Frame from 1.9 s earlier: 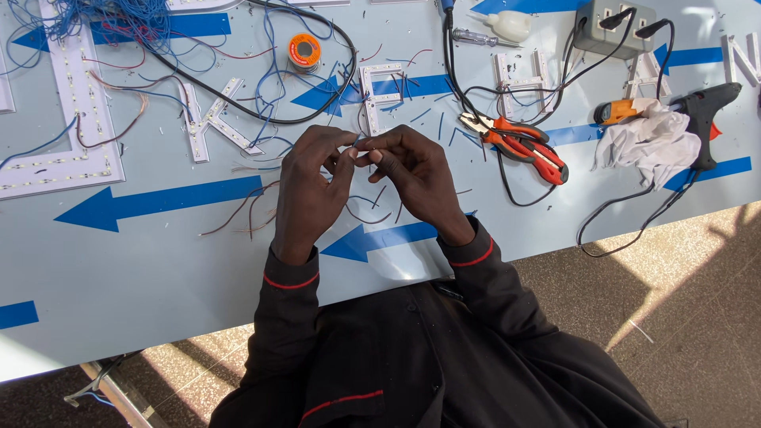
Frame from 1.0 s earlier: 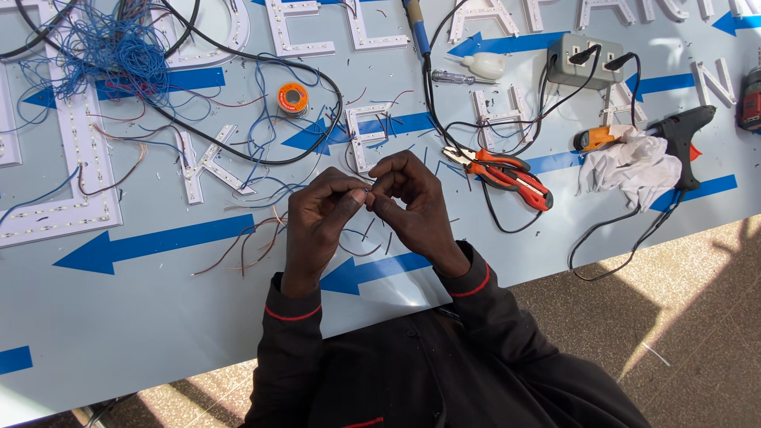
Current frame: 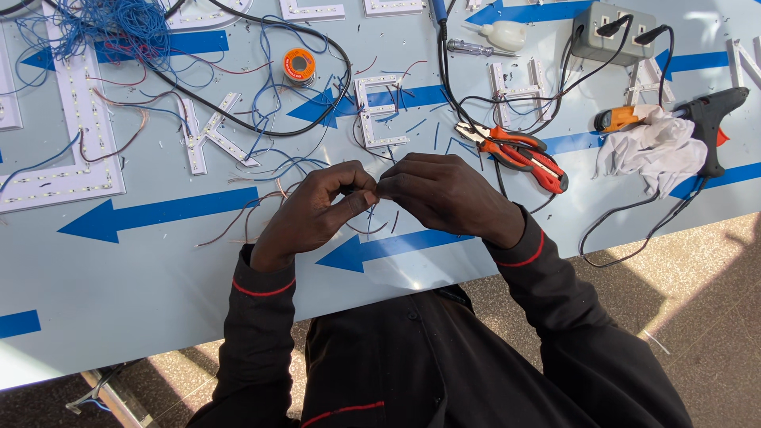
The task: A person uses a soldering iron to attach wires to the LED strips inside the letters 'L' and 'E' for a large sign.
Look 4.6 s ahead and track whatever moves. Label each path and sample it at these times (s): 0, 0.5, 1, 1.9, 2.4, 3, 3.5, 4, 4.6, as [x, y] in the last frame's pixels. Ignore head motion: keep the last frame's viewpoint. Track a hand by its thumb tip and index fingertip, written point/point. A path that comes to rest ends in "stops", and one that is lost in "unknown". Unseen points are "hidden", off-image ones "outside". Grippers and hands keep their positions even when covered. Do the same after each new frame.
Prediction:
thin blue wire: [376, 194] [380, 189] [372, 181] [381, 174] [369, 175] [370, 180] [367, 172] [365, 170] [372, 169]
left hand: [372, 194]/[379, 201] [377, 187]/[380, 194] [366, 177]/[371, 184] [377, 176]/[383, 167] [361, 177]/[367, 175] [368, 184]/[373, 180] [362, 172]/[368, 168] stops
right hand: [389, 195]/[378, 195] [388, 187]/[382, 183] [393, 184]/[387, 174] [391, 171]/[386, 172] [387, 174]/[370, 177] [381, 182]/[371, 195] [374, 177]/[369, 170] [375, 182]/[377, 164] [382, 174]/[384, 164]

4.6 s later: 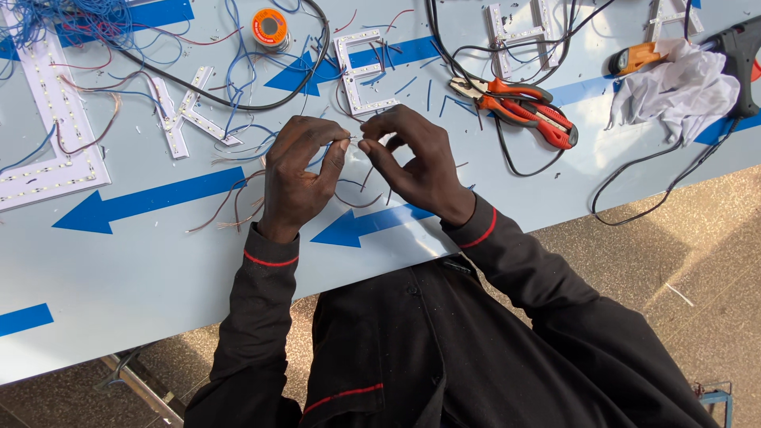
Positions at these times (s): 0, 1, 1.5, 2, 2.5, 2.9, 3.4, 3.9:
thin blue wire: [352, 139] [357, 139] [363, 131] outside [282, 2] [279, 8] stops
left hand: [342, 141]/[350, 135] [354, 148]/[358, 135] [358, 130]/[363, 125] outside [283, 4]/[285, 4] [280, 10]/[281, 5] [285, 12]/[285, 9] [283, 9]/[288, 8]
right hand: [362, 144]/[363, 133] [361, 133]/[361, 139] [370, 126]/[369, 130] outside outside [406, 18]/[398, 10] [395, 13]/[387, 7] [397, 15]/[387, 9]

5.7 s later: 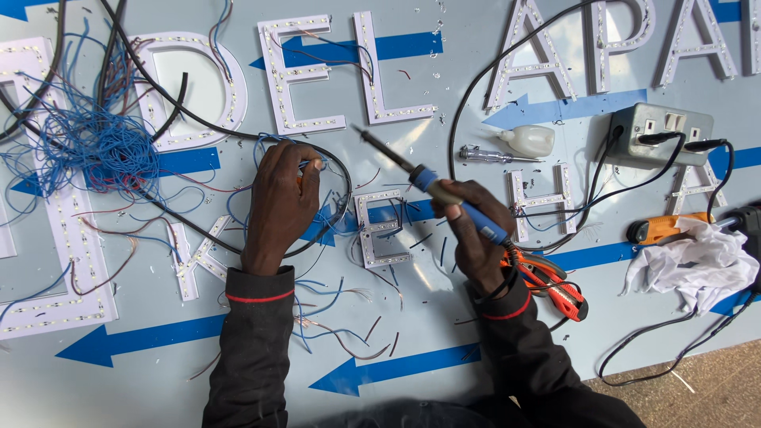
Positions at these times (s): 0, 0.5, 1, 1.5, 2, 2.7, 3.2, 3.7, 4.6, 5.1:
thin blue wire: [307, 165] [335, 180] [358, 203] [393, 256] [377, 283] [398, 267] [419, 293] [428, 332] [428, 374] [415, 352]
blue-handled soldering iron: [436, 188] [431, 47] [452, 89] stops
orange-handled pliers: [527, 265] [527, 265] [527, 265] [508, 262] [511, 258] [562, 242] [506, 279] [456, 307] [445, 292] [433, 261]
left hand: [315, 163]/[319, 159] [340, 177]/[344, 177] [356, 200]/[362, 201] [396, 256]/[402, 255] [379, 286]/[386, 282] [402, 269]/[406, 265] [424, 293]/[430, 278] [433, 333]/[434, 319] [445, 366]/[450, 357] [429, 343]/[436, 332]
right hand: [451, 207]/[440, 186] [434, 96]/[417, 61] [502, 168]/[495, 166] [503, 265]/[514, 229] [505, 261]/[510, 254] [569, 256]/[590, 230] [521, 282]/[500, 251] [434, 340]/[447, 297] [426, 337]/[431, 306] [415, 302]/[419, 284]

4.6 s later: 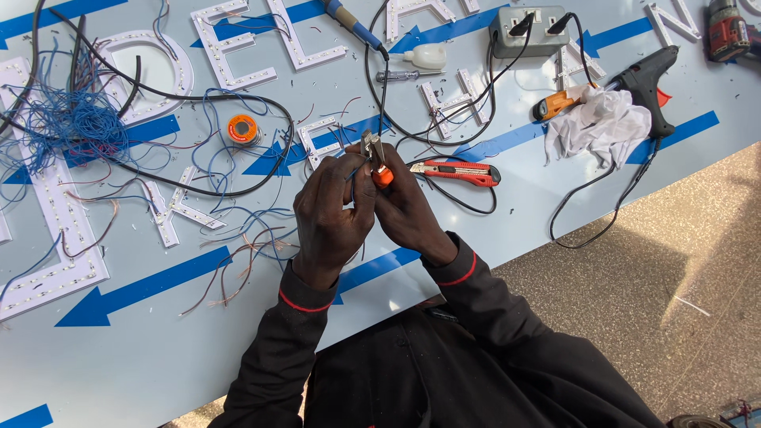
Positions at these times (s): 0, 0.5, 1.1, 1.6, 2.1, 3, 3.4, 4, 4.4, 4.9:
thin blue wire: [356, 178] [346, 175] [313, 148] [324, 119] [213, 84] [229, 95] [246, 104] [252, 105] [253, 103] [250, 95]
blue-handled soldering iron: [340, 13] [340, 13] [340, 13] [340, 13] [337, 7] outside outside outside outside outside
orange-handled pliers: [377, 160] [372, 159] [377, 190] [377, 196] [377, 196] [377, 196] [377, 196] [377, 196] [377, 196] hidden
left hand: [365, 167]/[367, 159] [355, 163]/[358, 154] [320, 144]/[325, 140] [324, 128]/[324, 116] [216, 82]/[219, 78] [202, 52]/[203, 52] [211, 61]/[212, 58] [216, 67]/[216, 67] stops
right hand: [361, 181]/[353, 146] [353, 171]/[354, 157] [371, 169]/[367, 157] [332, 114]/[327, 113] [345, 31]/[362, 11] outside outside outside outside outside

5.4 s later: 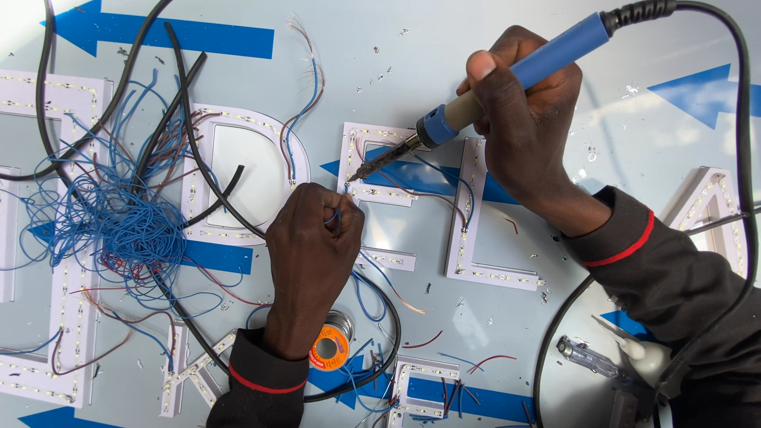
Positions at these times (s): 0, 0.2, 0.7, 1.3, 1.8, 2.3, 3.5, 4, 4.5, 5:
blue-handled soldering iron: [466, 108] [464, 108] [465, 104] [464, 108] [462, 108] [463, 106] [460, 103] [470, 90] [470, 88] [562, 61]
right hand: [482, 56]/[478, 90] [483, 56]/[481, 91] [481, 50]/[482, 87] [477, 52]/[483, 89] [478, 53]/[484, 89] [479, 50]/[485, 91] [482, 46]/[491, 83] [496, 32]/[498, 78] [496, 28]/[492, 76] outside

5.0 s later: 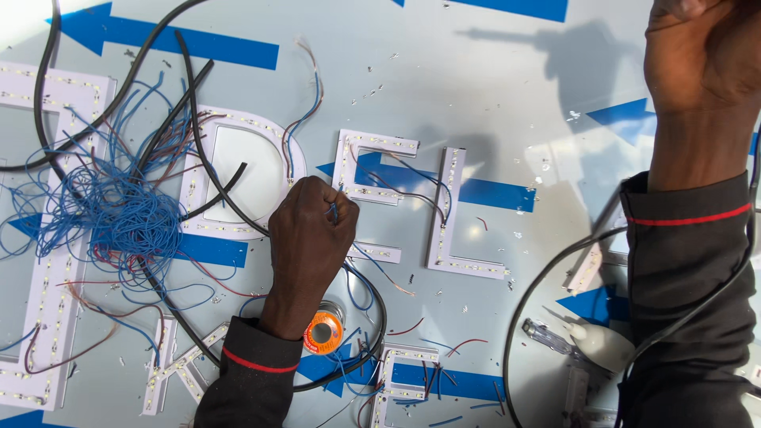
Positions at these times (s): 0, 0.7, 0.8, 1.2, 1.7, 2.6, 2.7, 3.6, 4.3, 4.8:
thin blue wire: [357, 252] [351, 240] [351, 241] [344, 229] [343, 224] [340, 220] [339, 220] [341, 220] [346, 223] [345, 227]
blue-handled soldering iron: [511, 84] [648, 37] [604, 83] [566, 134] [551, 191] [379, 161] [381, 160] [382, 153] stops
left hand: [339, 199]/[330, 205] [339, 193]/[330, 196] [341, 194]/[333, 195] [323, 226]/[342, 188] [347, 180]/[355, 177] [353, 186]/[365, 183] [353, 188]/[365, 184] [349, 188]/[357, 187] [352, 195]/[363, 185] [357, 187]/[360, 183]
right hand: outside/[656, 10] [686, 33]/[676, 36] [631, 75]/[623, 84] [586, 127]/[584, 138] [576, 205]/[564, 173] [373, 198]/[361, 186] [377, 195]/[366, 186] [374, 194]/[365, 177] stops

